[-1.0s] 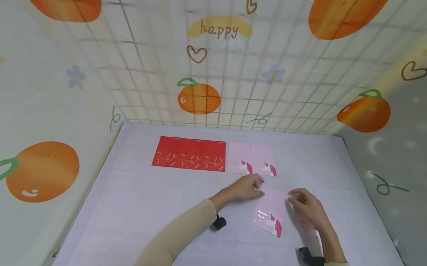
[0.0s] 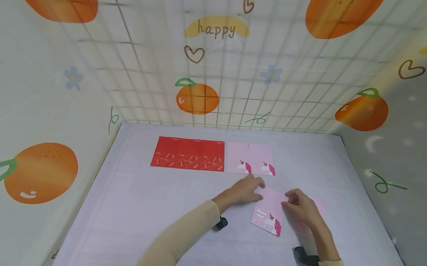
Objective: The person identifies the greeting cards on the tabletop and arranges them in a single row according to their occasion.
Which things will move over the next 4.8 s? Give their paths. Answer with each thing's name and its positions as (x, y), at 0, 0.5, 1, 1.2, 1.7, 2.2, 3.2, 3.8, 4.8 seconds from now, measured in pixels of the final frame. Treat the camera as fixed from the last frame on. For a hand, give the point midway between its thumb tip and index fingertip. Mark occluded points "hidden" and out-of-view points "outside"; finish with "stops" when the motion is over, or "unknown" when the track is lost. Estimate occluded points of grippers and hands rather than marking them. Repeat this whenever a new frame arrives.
pink unicorn greeting card: (269, 210) (269, 210) (269, 210) (269, 209) (269, 204) (259, 187) (254, 185) (259, 182) (285, 160)
left hand: (261, 193) (263, 192) (263, 189) (263, 188) (260, 183) (248, 169) (242, 167) (242, 166) (244, 175)
right hand: (282, 199) (283, 198) (284, 196) (284, 194) (284, 189) (273, 193) (265, 194) (270, 191) (297, 168)

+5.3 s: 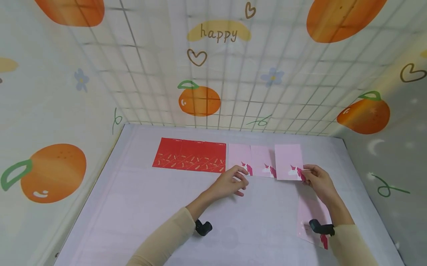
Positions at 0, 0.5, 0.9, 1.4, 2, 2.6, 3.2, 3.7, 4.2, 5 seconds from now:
left hand: (246, 179) (245, 179) (246, 180) (247, 181) (247, 182) (254, 183) (273, 188) (287, 196) (288, 200) unknown
right hand: (301, 168) (299, 167) (298, 168) (297, 168) (297, 169) (305, 172) (317, 188) (325, 201) (323, 206) (321, 208)

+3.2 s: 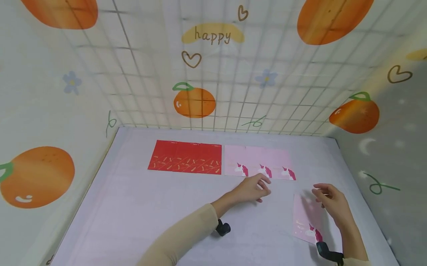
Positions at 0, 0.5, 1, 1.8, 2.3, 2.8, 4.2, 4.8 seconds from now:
pink unicorn greeting card: (308, 219) (308, 219) (308, 219) (308, 220) (308, 220) (308, 219) (294, 211) (284, 205)
left hand: (268, 188) (282, 196) (283, 199) unknown
right hand: (311, 187) (319, 200) (317, 205) (316, 206) (314, 206) (315, 205) (304, 193) (294, 185)

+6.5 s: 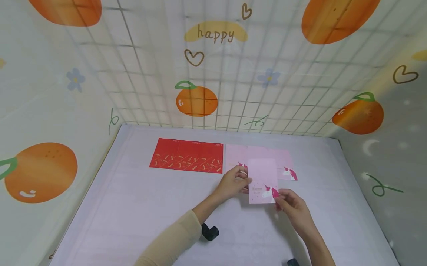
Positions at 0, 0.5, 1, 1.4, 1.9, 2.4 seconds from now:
pink unicorn greeting card: (264, 181) (270, 177) (290, 167) (302, 164) (306, 164) (307, 166)
left hand: (250, 176) (249, 179) (234, 181) (221, 181) (214, 181) (212, 182)
right hand: (274, 195) (282, 189) (300, 180) (312, 175) (317, 173) (319, 174)

